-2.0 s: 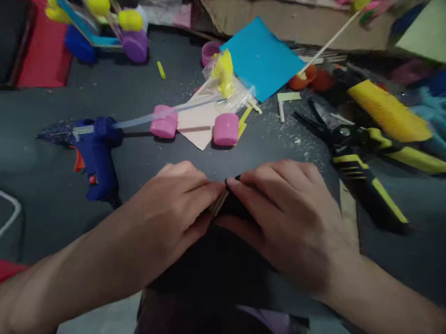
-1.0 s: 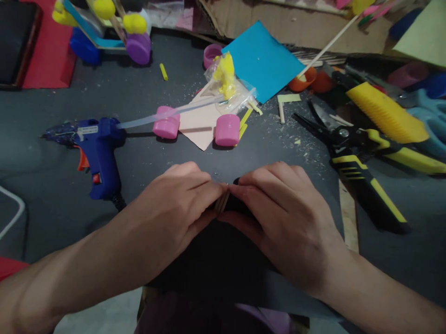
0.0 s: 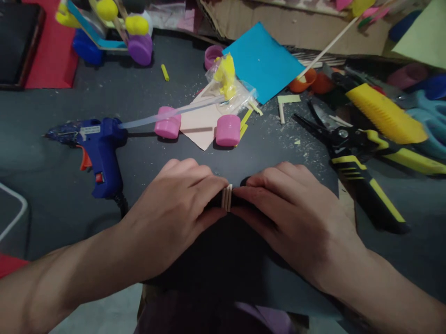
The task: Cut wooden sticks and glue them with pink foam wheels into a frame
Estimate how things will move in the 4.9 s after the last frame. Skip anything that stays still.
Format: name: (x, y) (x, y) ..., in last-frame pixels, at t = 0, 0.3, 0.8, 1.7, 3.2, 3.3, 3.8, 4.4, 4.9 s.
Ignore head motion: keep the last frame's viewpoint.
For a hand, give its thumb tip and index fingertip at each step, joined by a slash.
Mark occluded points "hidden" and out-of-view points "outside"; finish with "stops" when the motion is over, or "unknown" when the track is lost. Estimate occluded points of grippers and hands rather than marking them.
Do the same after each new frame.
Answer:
bundle of short wooden sticks: (227, 198) (227, 198) (227, 198) (220, 189) (226, 187) stops
left hand: (224, 206)/(224, 196) (224, 206)/(225, 194) (226, 207)/(223, 199) (219, 169)/(227, 179) (219, 191)/(218, 181) (215, 187)/(214, 181) (213, 183)/(208, 189) (211, 183)/(209, 189) (211, 182)/(210, 185)
right hand: (235, 200)/(236, 197) (235, 201)/(233, 194) (234, 200)/(235, 201) (256, 184)/(259, 200) (249, 182)/(247, 188) (249, 181)/(249, 189) (244, 179)/(246, 191) (245, 180)/(246, 191) (241, 183)/(241, 186)

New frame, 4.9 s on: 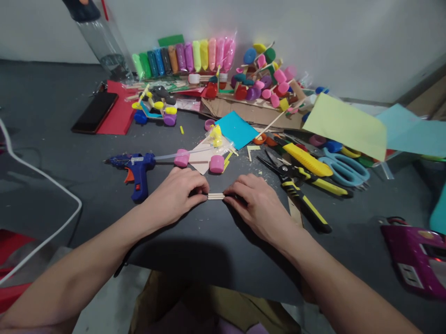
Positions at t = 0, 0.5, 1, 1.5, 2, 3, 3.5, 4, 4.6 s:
pink cylindrical wheel: (181, 159) (181, 159) (181, 159) (181, 159) (184, 160) (183, 156) (202, 165) (201, 191) (204, 198)
pink cylindrical wheel: (216, 164) (216, 164) (216, 164) (216, 164) (216, 164) (217, 164) (244, 169) hidden hidden
left hand: (206, 194)/(206, 196) (207, 194)/(205, 198) (207, 188)/(206, 193) (207, 180)/(206, 182) (193, 164)/(192, 159) (185, 182)/(183, 155) (200, 171)/(201, 163) (201, 199)/(205, 187) (204, 205)/(207, 195)
right hand: (225, 195)/(225, 198) (223, 195)/(227, 203) (228, 193)/(225, 192) (222, 200)/(223, 202) (227, 192)/(227, 192) (225, 176)/(224, 163) (240, 178)/(237, 164) (226, 206)/(225, 197) (224, 204)/(222, 205)

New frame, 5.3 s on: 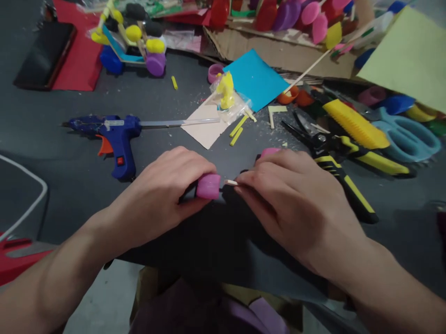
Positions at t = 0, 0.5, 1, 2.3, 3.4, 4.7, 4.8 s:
bundle of short wooden sticks: (233, 183) (236, 199) (232, 198) stops
pink cylindrical wheel: (208, 186) (216, 195) (216, 198) (217, 175) (204, 160) (165, 142) (154, 135)
pink cylindrical wheel: (268, 154) (268, 154) (268, 154) (278, 160) (281, 154) (279, 147) (279, 147)
left hand: (212, 191)/(215, 180) (217, 201)/(221, 195) (219, 200)/(227, 195) (221, 191)/(221, 159) (214, 180)/(207, 145) (185, 156)/(177, 120) (179, 154)/(165, 112)
right hand: (237, 186)/(239, 193) (240, 194)/(237, 207) (240, 196)/(240, 210) (268, 174)/(265, 155) (274, 162)/(273, 141) (230, 181)/(235, 181) (239, 172)/(239, 171)

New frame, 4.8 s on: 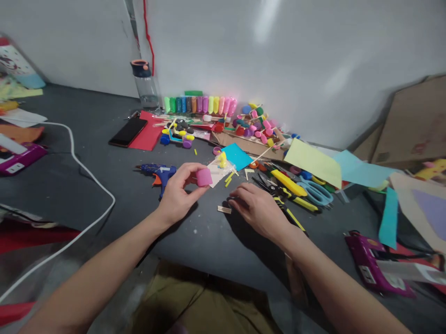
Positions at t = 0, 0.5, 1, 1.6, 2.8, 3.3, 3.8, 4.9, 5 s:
pink cylindrical wheel: (203, 177) (171, 171) (153, 185) (213, 206) (216, 207) (217, 207) (217, 206) (216, 204) (215, 203)
left hand: (208, 185)/(207, 170) (186, 184)/(168, 158) (161, 193)/(151, 175) (215, 211)/(219, 204) (220, 212)/(226, 205) (224, 213)/(228, 205) (224, 209)/(225, 209) (223, 204)/(224, 206) (222, 203)/(223, 205)
right hand: (230, 200)/(230, 200) (168, 195)/(173, 185) (171, 191)/(176, 181) (230, 210)/(230, 210) (234, 209)/(232, 211) (232, 205)/(229, 210) (233, 205)/(230, 208) (247, 195)/(250, 187) (247, 199)/(249, 194)

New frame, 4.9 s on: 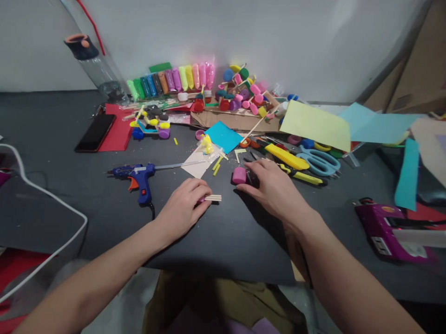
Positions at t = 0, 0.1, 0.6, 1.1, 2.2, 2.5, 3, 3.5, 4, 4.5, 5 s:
pink cylindrical wheel: (239, 175) (236, 178) (225, 196) (225, 196) (225, 197) (223, 196) (225, 195) (228, 193) stops
right hand: (238, 181)/(241, 171) (238, 185)/(240, 179) (228, 201)/(228, 194) (227, 202)/(229, 197) (223, 203)/(217, 187) (218, 199)/(216, 195) (218, 196)/(217, 196) (220, 193)/(215, 191) (220, 192)/(213, 190) (219, 192)/(213, 189) (221, 196)/(217, 185)

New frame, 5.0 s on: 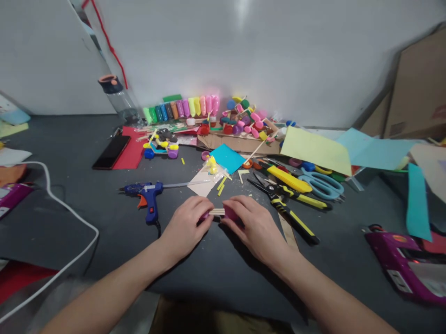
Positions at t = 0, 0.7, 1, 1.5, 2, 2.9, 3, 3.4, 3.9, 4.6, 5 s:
bundle of short wooden sticks: (217, 212) (214, 212) (214, 213) (214, 214) (212, 214) (213, 218) (213, 218) (211, 221) (214, 214) (225, 204) (220, 206)
pink cylindrical wheel: (206, 215) hidden hidden hidden (201, 216) (203, 219) (203, 219) (204, 220) (203, 219) (202, 212) (213, 225)
left hand: (212, 213)/(215, 212) (209, 211)/(212, 214) (208, 213)/(211, 215) (207, 213)/(209, 214) (207, 214)/(210, 215) (209, 215)/(213, 218) (208, 215)/(213, 219) (212, 218)/(213, 219) (207, 222)/(215, 208) (212, 217)/(209, 207) (217, 211)/(219, 207)
right hand: (225, 217)/(221, 206) (228, 215)/(222, 206) (226, 216)/(219, 209) (226, 217)/(219, 209) (223, 218)/(218, 209) (223, 219)/(217, 208) (225, 218)/(218, 207) (217, 222)/(214, 217) (218, 215)/(216, 218) (227, 203)/(225, 210) (224, 204)/(220, 212)

